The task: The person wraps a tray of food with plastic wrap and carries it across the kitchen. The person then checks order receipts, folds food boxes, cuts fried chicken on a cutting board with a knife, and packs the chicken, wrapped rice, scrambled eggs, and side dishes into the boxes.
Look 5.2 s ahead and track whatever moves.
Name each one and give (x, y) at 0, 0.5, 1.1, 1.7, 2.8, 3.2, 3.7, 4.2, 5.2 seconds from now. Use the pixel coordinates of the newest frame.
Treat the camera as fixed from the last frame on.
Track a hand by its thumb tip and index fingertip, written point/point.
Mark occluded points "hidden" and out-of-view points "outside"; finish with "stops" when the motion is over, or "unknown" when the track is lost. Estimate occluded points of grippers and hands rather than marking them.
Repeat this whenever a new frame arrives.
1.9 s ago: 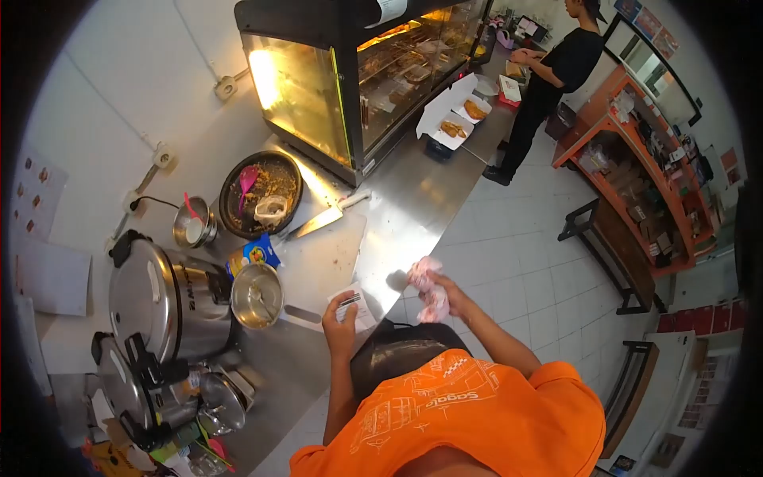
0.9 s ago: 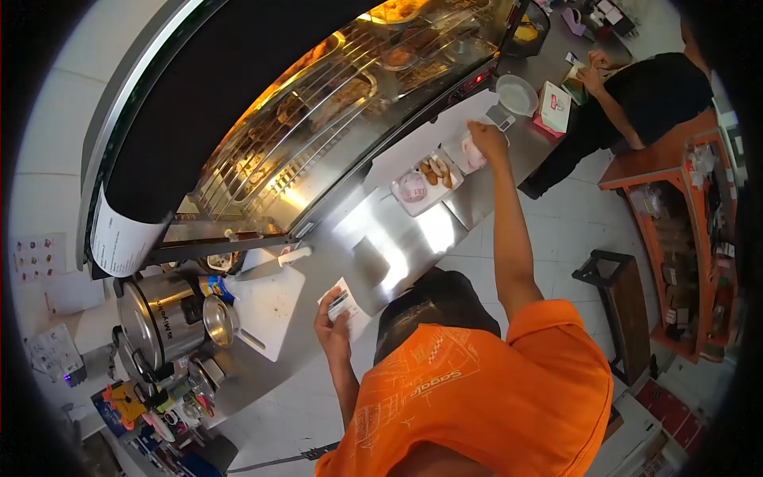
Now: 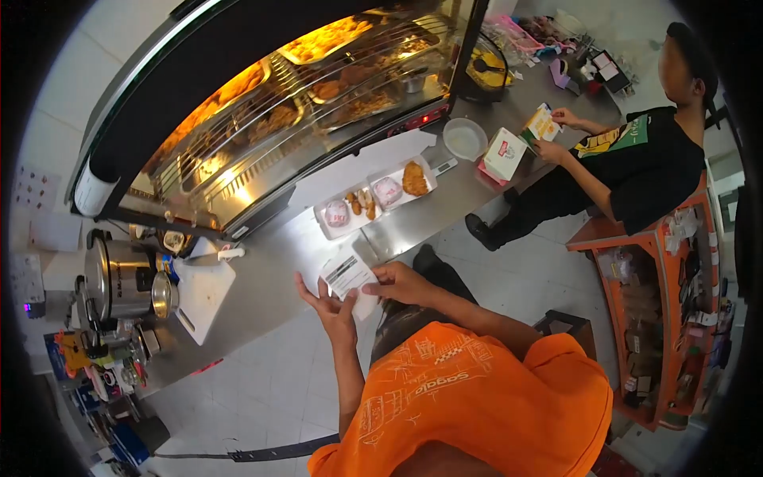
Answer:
white paper order receipt: (351, 280) (459, 166) (523, 112) (500, 94) (520, 110) (516, 118) (520, 103) (505, 98) (491, 129)
black serving spoon: hidden (504, 54) (485, 52) (498, 53) (492, 55) (495, 69) (494, 69) (499, 72) (513, 56)
left hand: (354, 288)/(324, 263) (454, 150)/(456, 149) (527, 109)/(528, 112) (497, 89)/(497, 88) (522, 106)/(525, 107) (519, 115)/(515, 114) (517, 96)/(520, 100) (497, 92)/(500, 90) (493, 122)/(499, 127)
right hand: (367, 289)/(361, 285) (508, 127)/(507, 129) (494, 64)/(481, 53) (501, 70)/(494, 57) (497, 67)/(490, 59) (494, 80)/(487, 73) (496, 78)/(486, 75) (503, 83)/(492, 79) (515, 66)/(518, 72)

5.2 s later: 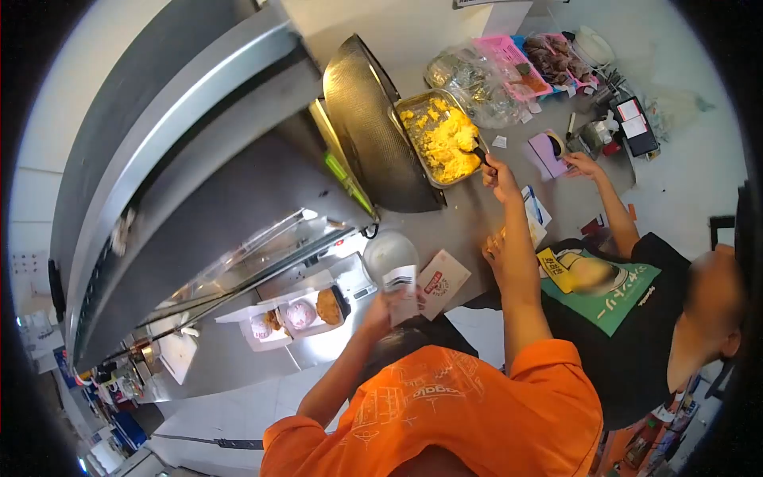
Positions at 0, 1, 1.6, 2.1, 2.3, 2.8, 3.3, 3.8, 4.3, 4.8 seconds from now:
white paper order receipt: (401, 290) (272, 387) (269, 392) (280, 380) (290, 370) (322, 343) (463, 221) (457, 194) (456, 193) (462, 206)
black serving spoon: (477, 150) (329, 322) (317, 335) (351, 328) (445, 311) (473, 154) (436, 149) (438, 144) (450, 169) (460, 165)
portion of scrambled egg: (466, 141) (325, 310) (316, 328) (323, 320) stops
left hand: (404, 283)/(416, 282) (262, 377)/(268, 368) (259, 384)/(262, 373) (271, 369)/(277, 360) (281, 359)/(288, 351) (315, 328)/(326, 323) (457, 208)/(468, 209) (441, 188)/(453, 179) (436, 185)/(447, 175) (450, 192)/(458, 189)
right hand: (486, 151)/(489, 160) (339, 326)/(336, 315) (326, 339)/(320, 322) (370, 337)/(362, 327) (442, 329)/(441, 310) (474, 162)/(484, 151) (446, 154)/(440, 139) (453, 152)/(437, 136) (462, 170)/(450, 161) (460, 161)/(465, 162)

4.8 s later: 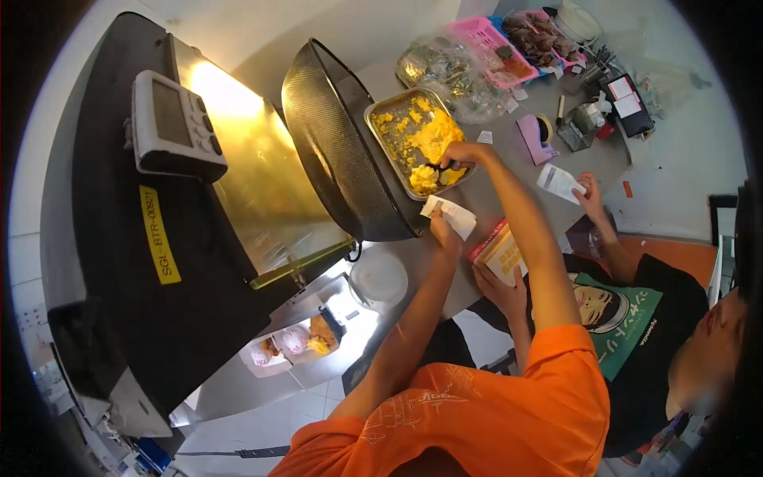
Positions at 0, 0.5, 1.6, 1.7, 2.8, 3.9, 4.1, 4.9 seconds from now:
white paper order receipt: (449, 216) (381, 330) (248, 405) (246, 405) (243, 394) (196, 452) (205, 440) (235, 417)
black serving spoon: (444, 169) (459, 162) (279, 353) (279, 352) (458, 168) hidden hidden hidden
portion of scrambled egg: (423, 179) (445, 168) (284, 355) stops
left hand: (434, 202)/(444, 198) (382, 324)/(397, 310) (242, 401)/(239, 391) (240, 400)/(237, 391) (231, 392)/(229, 373) (178, 453)/(172, 430) (181, 447)/(180, 426) (231, 422)/(227, 398)
right hand: (444, 164)/(449, 166) (465, 161)/(474, 171) (284, 371)/(262, 363) (286, 372)/(262, 364) (453, 194)/(454, 186) (273, 414)/(277, 399) (245, 455)/(249, 445) (263, 428)/(275, 421)

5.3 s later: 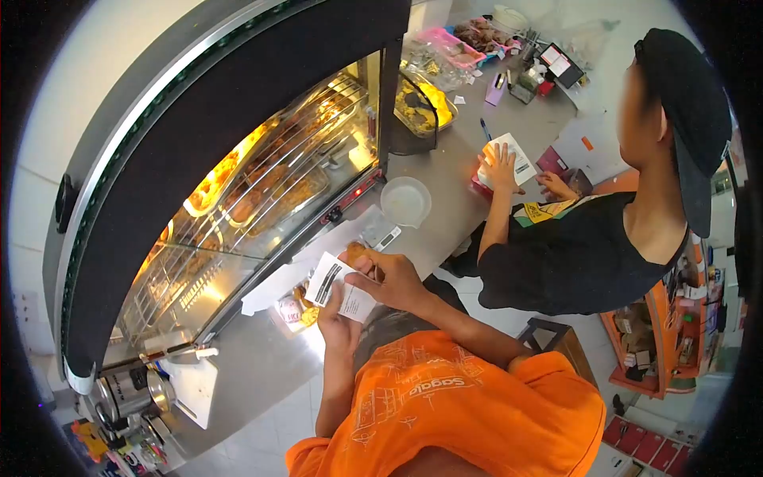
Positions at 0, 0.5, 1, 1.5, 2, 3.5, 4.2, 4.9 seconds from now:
white paper order receipt: (341, 287) (260, 326) (274, 327) (299, 298) (299, 294) hidden hidden hidden
white takeaway box with chicken strips: (298, 310) (298, 310) (303, 306) (336, 284) (337, 283) (334, 295) stops
white takeaway box with fried chicken piece: (349, 270) (349, 270) (348, 272) (385, 253) (385, 251) (383, 267) stops
left hand: (339, 279)/(344, 252) (271, 321)/(265, 313) (280, 318)/(280, 314) (308, 291)/(308, 288) (313, 289)/(317, 288) (418, 287)/(415, 289) (426, 269)/(423, 273) (427, 273)/(425, 277)
right hand: (350, 275)/(362, 259) (390, 259)/(392, 258) (375, 253)/(376, 251) (412, 231)/(411, 229) (409, 232)/(412, 229) (480, 37)/(481, 37) (499, 48)/(506, 50) (497, 54)/(498, 56)

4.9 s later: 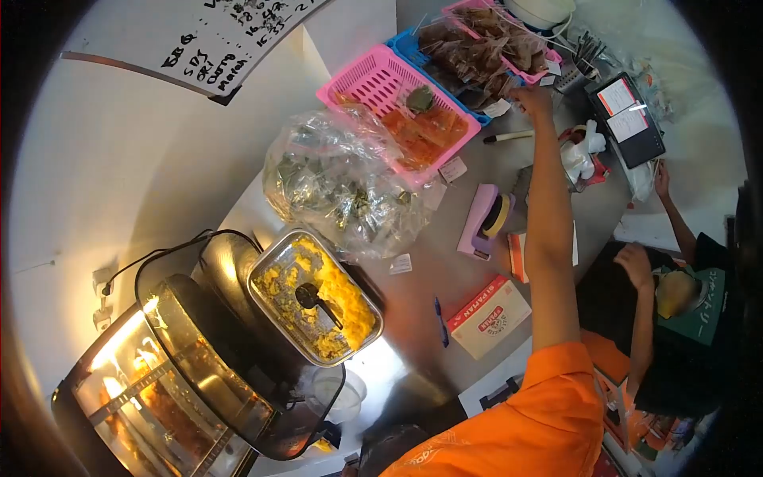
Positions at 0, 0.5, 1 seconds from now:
small clear sauce packet: hidden (543, 62) (491, 264)
right hand: (513, 89)/(515, 92) (540, 60)/(541, 57) (491, 264)/(491, 246)

